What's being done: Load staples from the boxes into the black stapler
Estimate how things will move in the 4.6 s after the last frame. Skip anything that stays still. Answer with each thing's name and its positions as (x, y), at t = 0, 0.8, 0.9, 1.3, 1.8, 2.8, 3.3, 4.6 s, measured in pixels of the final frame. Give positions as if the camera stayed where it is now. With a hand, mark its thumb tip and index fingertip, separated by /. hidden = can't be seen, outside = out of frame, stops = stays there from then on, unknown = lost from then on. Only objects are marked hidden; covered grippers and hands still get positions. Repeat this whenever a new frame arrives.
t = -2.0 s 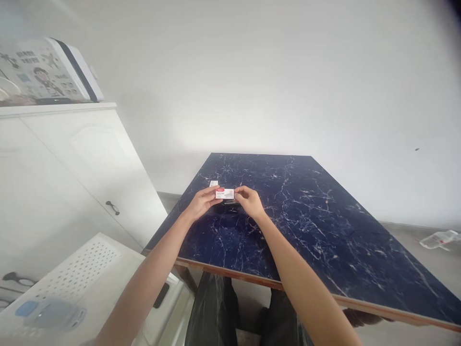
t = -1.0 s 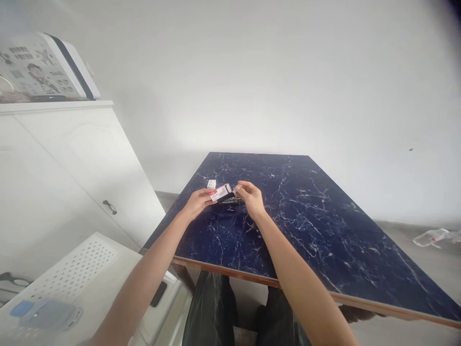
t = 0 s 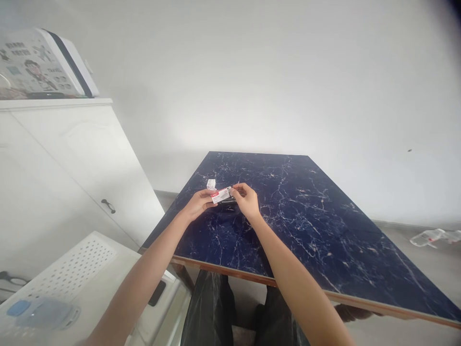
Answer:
black stapler with orange button: (228, 201) (228, 201) (228, 201) (228, 201) (228, 201) (224, 196) (223, 202) (260, 194)
small white staple box: (210, 184) (210, 184) (210, 184) (210, 184) (210, 184) (210, 184) (210, 184) (225, 189)
red and white staple box: (220, 195) (219, 196) (219, 196) (221, 194) (199, 196) (208, 209) (212, 216) (212, 216)
left hand: (216, 198)/(216, 194) (214, 197)/(215, 193) (214, 197)/(214, 193) (212, 195)/(215, 190) (198, 185)/(204, 187) (213, 194)/(214, 190) (210, 196)/(212, 194) (223, 194)/(225, 186)
right hand: (232, 190)/(233, 189) (230, 193)/(229, 191) (230, 194)/(229, 192) (232, 190)/(230, 190) (244, 181)/(241, 194) (238, 202)/(240, 180) (235, 207)/(233, 191) (270, 202)/(267, 199)

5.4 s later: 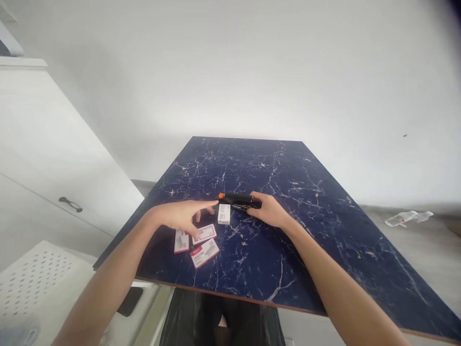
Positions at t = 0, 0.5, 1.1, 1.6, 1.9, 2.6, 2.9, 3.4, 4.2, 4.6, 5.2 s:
black stapler with orange button: (239, 201) (226, 198) (226, 198) (225, 199) (224, 197) (225, 192) stops
red staple box with white label: (205, 234) (206, 222) (206, 222) (206, 222) (208, 222) (206, 218) (200, 222) stops
red and white staple box: (205, 253) (205, 253) (205, 253) (205, 253) (205, 253) (206, 252) (223, 220) (221, 210) (218, 202) stops
left hand: (200, 227)/(214, 203) (210, 200)/(216, 193) (210, 198)/(212, 196) (195, 213)/(197, 212) (200, 222)/(208, 215) (203, 224)/(202, 217) (207, 206)/(217, 197) (212, 212)/(219, 203) (210, 199)/(210, 197) (205, 194)/(207, 192) (208, 194)/(208, 193)
right hand: (252, 208)/(253, 207) (239, 207)/(234, 192) (239, 207)/(235, 195) (260, 204)/(255, 195) (248, 202)/(246, 202) (216, 247)/(211, 239) (222, 231)/(218, 216) (226, 220)/(225, 202) (237, 202)/(238, 198) (238, 207)/(236, 205) (235, 208)/(229, 207)

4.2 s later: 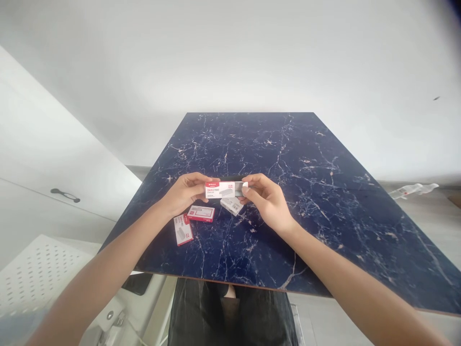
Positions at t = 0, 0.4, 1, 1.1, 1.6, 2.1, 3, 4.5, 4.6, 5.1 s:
red and white staple box: (220, 189) (216, 188) (218, 187) (217, 186) (219, 189) (220, 192) (220, 190) (220, 188) (220, 192) (232, 218)
silver strip of staples: hidden hidden hidden hidden hidden hidden (246, 190) (262, 172) (260, 175) (223, 225)
left hand: (211, 187)/(212, 184) (205, 181)/(207, 178) (208, 181)/(209, 179) (208, 181)/(209, 179) (211, 183)/(212, 181) (212, 185)/(212, 183) (214, 184)/(213, 182) (213, 183)/(212, 182) (214, 184)/(214, 183) (226, 207)/(229, 206)
right hand: (245, 188)/(244, 183) (244, 194)/(242, 191) (241, 196)/(234, 194) (242, 194)/(234, 194) (242, 199)/(241, 202) (243, 196)/(238, 197) (252, 189)/(246, 192) (264, 172)/(264, 172) (265, 172)/(263, 173) (232, 207)/(232, 207)

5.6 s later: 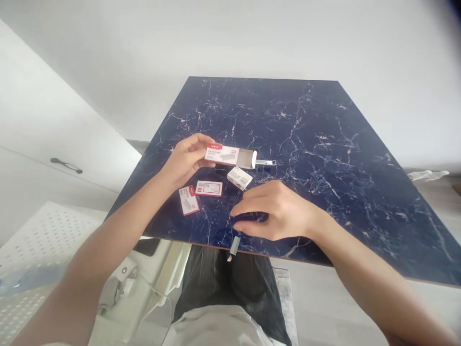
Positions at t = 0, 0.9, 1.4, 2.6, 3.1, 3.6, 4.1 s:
black stapler with orange button: (230, 168) (230, 168) (230, 168) (230, 168) (230, 168) (236, 155) (236, 154)
red and white staple box: (222, 154) (227, 165) (231, 161) (239, 182) (234, 202) stops
silver strip of staples: (235, 246) (258, 168) hidden hidden hidden (281, 151) (265, 155)
left hand: (216, 149)/(213, 146) (221, 155)/(221, 155) (219, 152)/(219, 152) (227, 168)/(233, 170) (233, 181)/(233, 181) (219, 159)/(223, 151) (218, 158)/(223, 150)
right hand: (242, 226)/(234, 220) (262, 172)/(258, 168) (267, 158)/(260, 170) (258, 179)/(256, 190) (285, 142)/(279, 151) (274, 154)/(273, 149) (266, 154)/(263, 154)

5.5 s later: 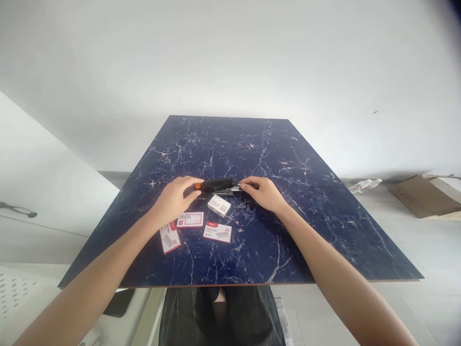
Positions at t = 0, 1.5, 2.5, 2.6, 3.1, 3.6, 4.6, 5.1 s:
black stapler with orange button: (216, 185) (216, 186) (216, 185) (216, 186) (217, 186) (217, 186) (236, 192) (247, 201)
left hand: (199, 191)/(203, 182) (199, 191)/(204, 182) (200, 191)/(204, 182) (200, 191)/(204, 182) (199, 191)/(204, 182) (199, 191)/(204, 182) (223, 207)/(225, 187) (192, 233)/(199, 215)
right hand: (243, 185)/(239, 185) (239, 188)/(236, 186) (242, 182)/(237, 182) (241, 184)/(236, 183) (239, 188)/(234, 188) (244, 188)/(238, 187) (250, 189)/(250, 168) (263, 203)/(266, 189)

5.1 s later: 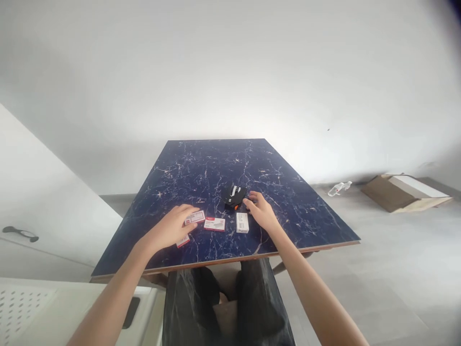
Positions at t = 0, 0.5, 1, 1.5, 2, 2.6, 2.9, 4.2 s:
black stapler with orange button: (236, 198) (224, 187) (220, 184) (223, 190) stops
small white staple box: (243, 223) (243, 223) (243, 223) (243, 223) (243, 223) (236, 219) (235, 218) (237, 210)
red staple box with white label: (194, 217) (207, 199) (208, 200) (213, 201) (217, 198) (217, 207) (216, 206) (218, 202)
red and white staple box: (215, 224) (215, 224) (215, 224) (215, 224) (215, 224) (220, 227) (209, 215) (197, 212)
left hand: (197, 224)/(201, 212) (212, 200)/(212, 190) (213, 209)/(210, 179) (216, 209)/(215, 182) (221, 202)/(218, 183) (225, 221)/(219, 211) (216, 222)/(213, 212) (209, 216)/(203, 193)
right hand: (246, 198)/(249, 189) (222, 195)/(232, 176) (216, 195)/(225, 176) (235, 194)/(240, 183) (242, 206)/(239, 193) (236, 204)/(236, 211) (229, 227)/(236, 217) (230, 217)/(233, 191)

